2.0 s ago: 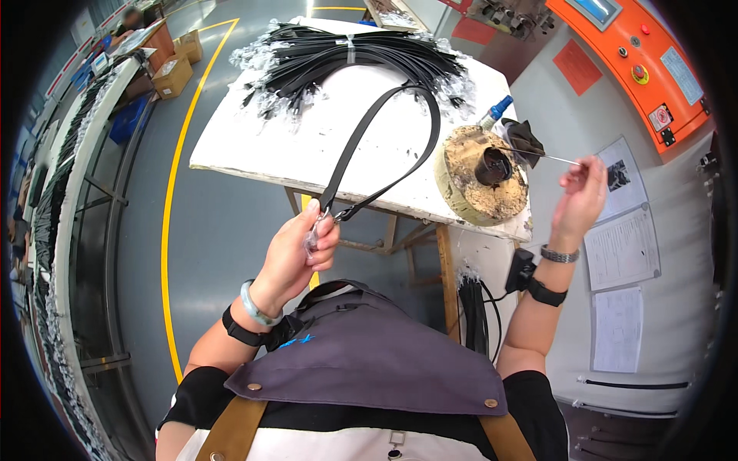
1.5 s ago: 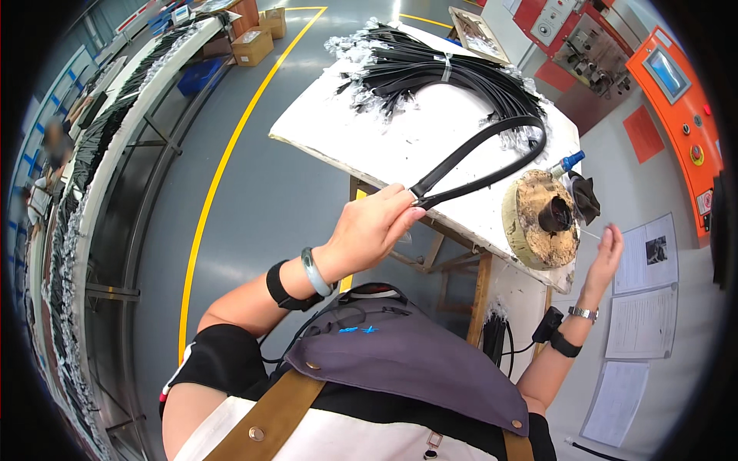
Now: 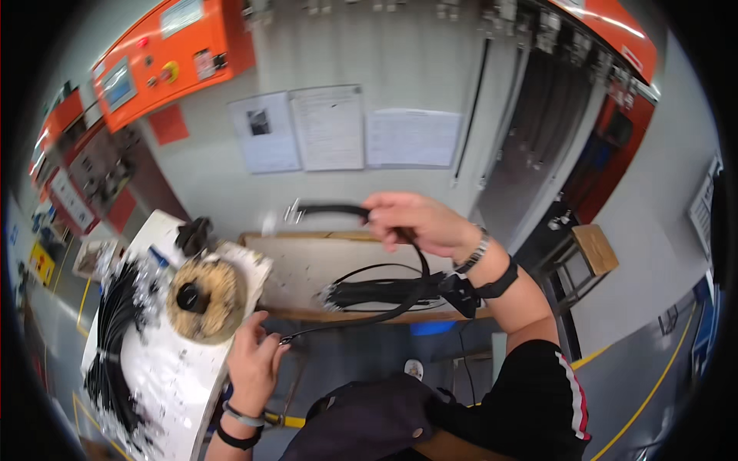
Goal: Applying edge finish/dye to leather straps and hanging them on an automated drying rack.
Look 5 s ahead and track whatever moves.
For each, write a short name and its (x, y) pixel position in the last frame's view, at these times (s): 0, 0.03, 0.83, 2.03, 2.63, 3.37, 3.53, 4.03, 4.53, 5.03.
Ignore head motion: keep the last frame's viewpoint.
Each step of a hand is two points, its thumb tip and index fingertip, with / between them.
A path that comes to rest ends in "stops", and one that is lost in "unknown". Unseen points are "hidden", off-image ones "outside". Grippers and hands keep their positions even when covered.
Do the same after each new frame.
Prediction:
black leather strap with metal clasps: (422, 282) (442, 271) (576, 186) (594, 145) (599, 140) (593, 132) (593, 132) hidden hidden hidden
black leather strap with metal clasps: (507, 115) (507, 115) (507, 115) (507, 115) (507, 115) (507, 115) (507, 115) (499, 126) (479, 123) (457, 132)
black leather strap with metal clasps: (473, 115) (473, 115) (473, 115) (473, 115) (473, 115) (473, 115) (473, 115) (473, 115) (486, 90) (452, 143)
left hand: (288, 347)/(278, 340) (304, 338)/(295, 332) (573, 159)/(573, 162) (593, 121)/(594, 129) (597, 111)/(599, 120) (566, 111)/(566, 111) (525, 87)/(519, 78) (517, 71)/(514, 71) (481, 56)/(483, 55) (457, 78)/(461, 81)
right hand: (377, 219)/(366, 228) (411, 195)/(397, 203) (570, 167)/(566, 161) (613, 59)/(607, 65) (616, 62)/(608, 67) (614, 99)/(623, 85) (556, 95)/(557, 80) (524, 21)/(521, 16) (501, 30)/(504, 24) (487, 51)/(489, 45)

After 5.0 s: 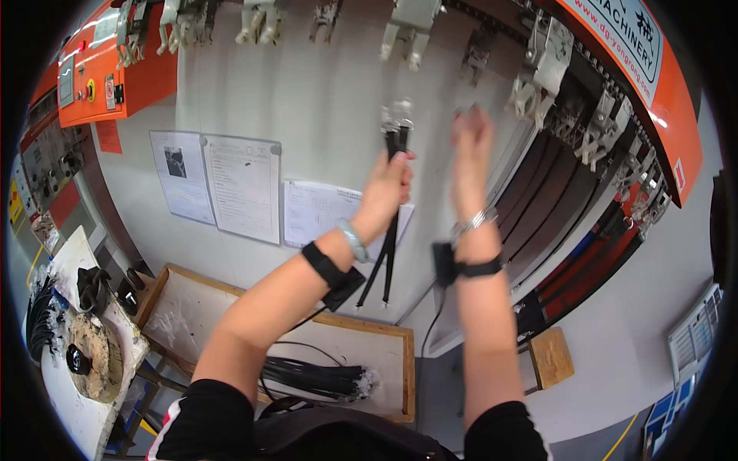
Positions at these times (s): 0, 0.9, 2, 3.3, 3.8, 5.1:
black leather strap with metal clasps: (391, 230) (291, 385) hidden hidden hidden hidden
black leather strap with metal clasps: (385, 240) (300, 383) hidden hidden hidden hidden
left hand: (404, 156)/(412, 160) (241, 367)/(240, 369) (281, 329)/(285, 329) (259, 376)/(262, 377) (261, 375)/(265, 376) outside
right hand: (465, 118)/(473, 108) (345, 384)/(345, 384) (528, 140)/(539, 142) (553, 154)/(548, 155) (538, 179)/(532, 179) (367, 364)/(371, 368)

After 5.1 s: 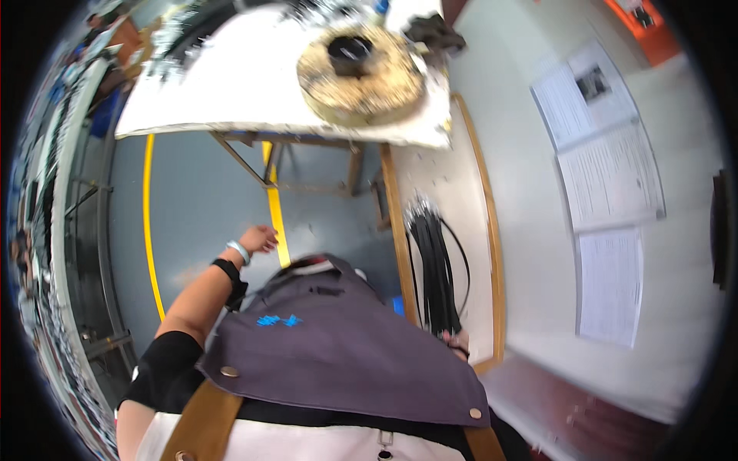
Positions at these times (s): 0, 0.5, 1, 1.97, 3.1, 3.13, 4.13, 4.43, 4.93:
cotton swab applicator: hidden hidden hidden (396, 40) (415, 36) stops
small blue spray bottle: (379, 10) (379, 10) (379, 10) (379, 10) (410, 69) (381, 95) (417, 104) (394, 78) (393, 74)
small blue bottle cap: hidden outside outside outside (408, 42) (364, 73) (276, 83) stops
left hand: (275, 233)/(278, 235) (263, 275)/(266, 278) (245, 215)/(247, 222) (364, 96)/(352, 26) (323, 76)/(338, 53) (329, 85)/(348, 62) (281, 78)/(284, 77) (285, 83)/(287, 82) (287, 85)/(288, 84)
right hand: (456, 336)/(453, 339) (384, 251)/(389, 257) (317, 224)/(318, 227) (437, 30)/(419, 43) (461, 55)/(451, 52) (406, 89)/(402, 79) (400, 105)/(422, 91) (397, 95)/(415, 50) (394, 87)/(392, 51)

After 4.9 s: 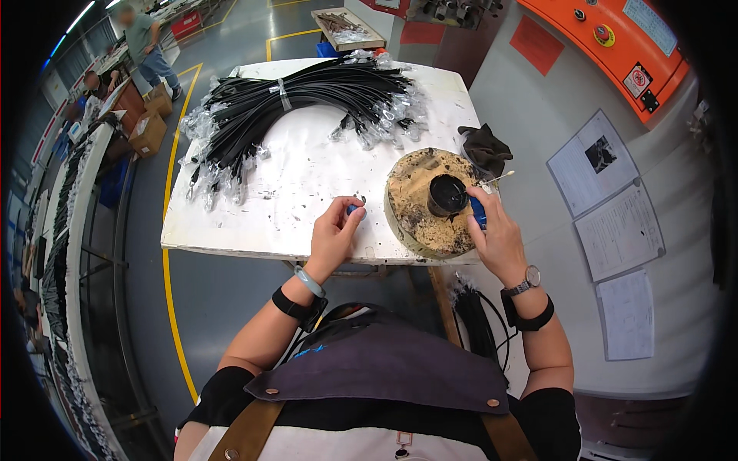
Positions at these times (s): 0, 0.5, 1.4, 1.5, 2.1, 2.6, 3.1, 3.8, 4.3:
small blue spray bottle: (479, 213) (450, 261) (457, 99) (452, 105) (459, 105) stops
small blue bottle cap: (353, 209) (433, 235) (463, 80) (457, 87) (465, 86) stops
dark crumpled rag: (485, 150) (485, 150) (485, 150) (485, 150) (485, 150) (484, 145) (482, 145) (504, 151) (504, 151)
left hand: (361, 211)/(359, 207) (430, 244)/(431, 228) (437, 226)/(412, 161) (437, 223)/(410, 160) (437, 226)/(419, 163) (412, 250)/(383, 182) (410, 258)/(382, 193) (447, 226)/(425, 159) (445, 213)/(418, 148)
right hand: (473, 219)/(473, 187) (439, 277)/(442, 224) (448, 84)/(444, 82) (445, 94)/(440, 90) (475, 120)/(474, 103) (483, 151)/(484, 129) (483, 143)/(478, 126) (503, 167)/(497, 145) (504, 149)/(490, 165)

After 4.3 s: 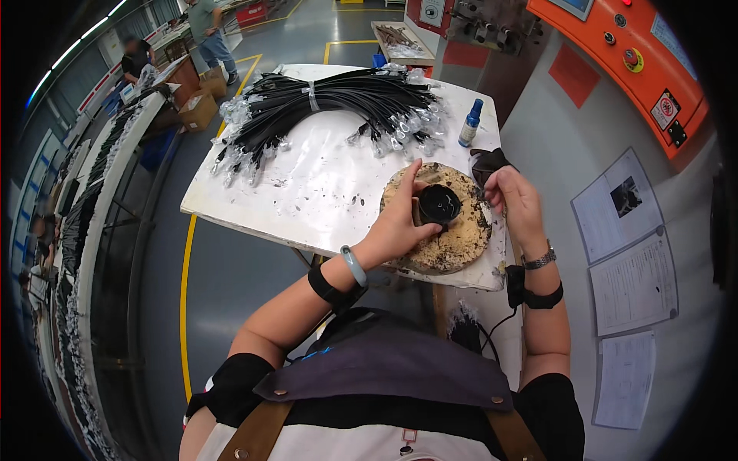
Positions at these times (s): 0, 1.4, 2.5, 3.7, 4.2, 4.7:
right hand: (504, 172)/(489, 187) (508, 170)/(492, 185) (509, 167)/(493, 185) (515, 178)/(496, 192) (489, 173)/(479, 188) (488, 164)/(482, 182)

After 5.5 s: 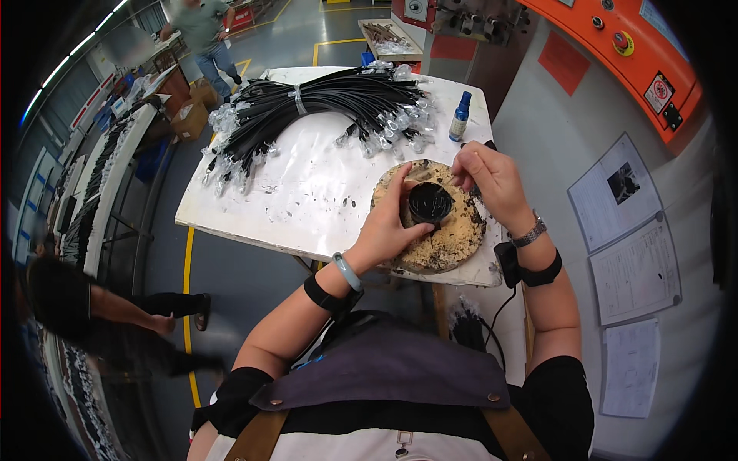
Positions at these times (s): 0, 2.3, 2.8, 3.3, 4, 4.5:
cotton swab applicator: (450, 183) (462, 189) (462, 192) (462, 191) (465, 192) (459, 183)
right hand: (466, 151)/(460, 168) (481, 158)/(477, 175) (494, 158)/(482, 177) (495, 160)/(480, 178) (496, 160)/(484, 179) (491, 157)/(482, 172)

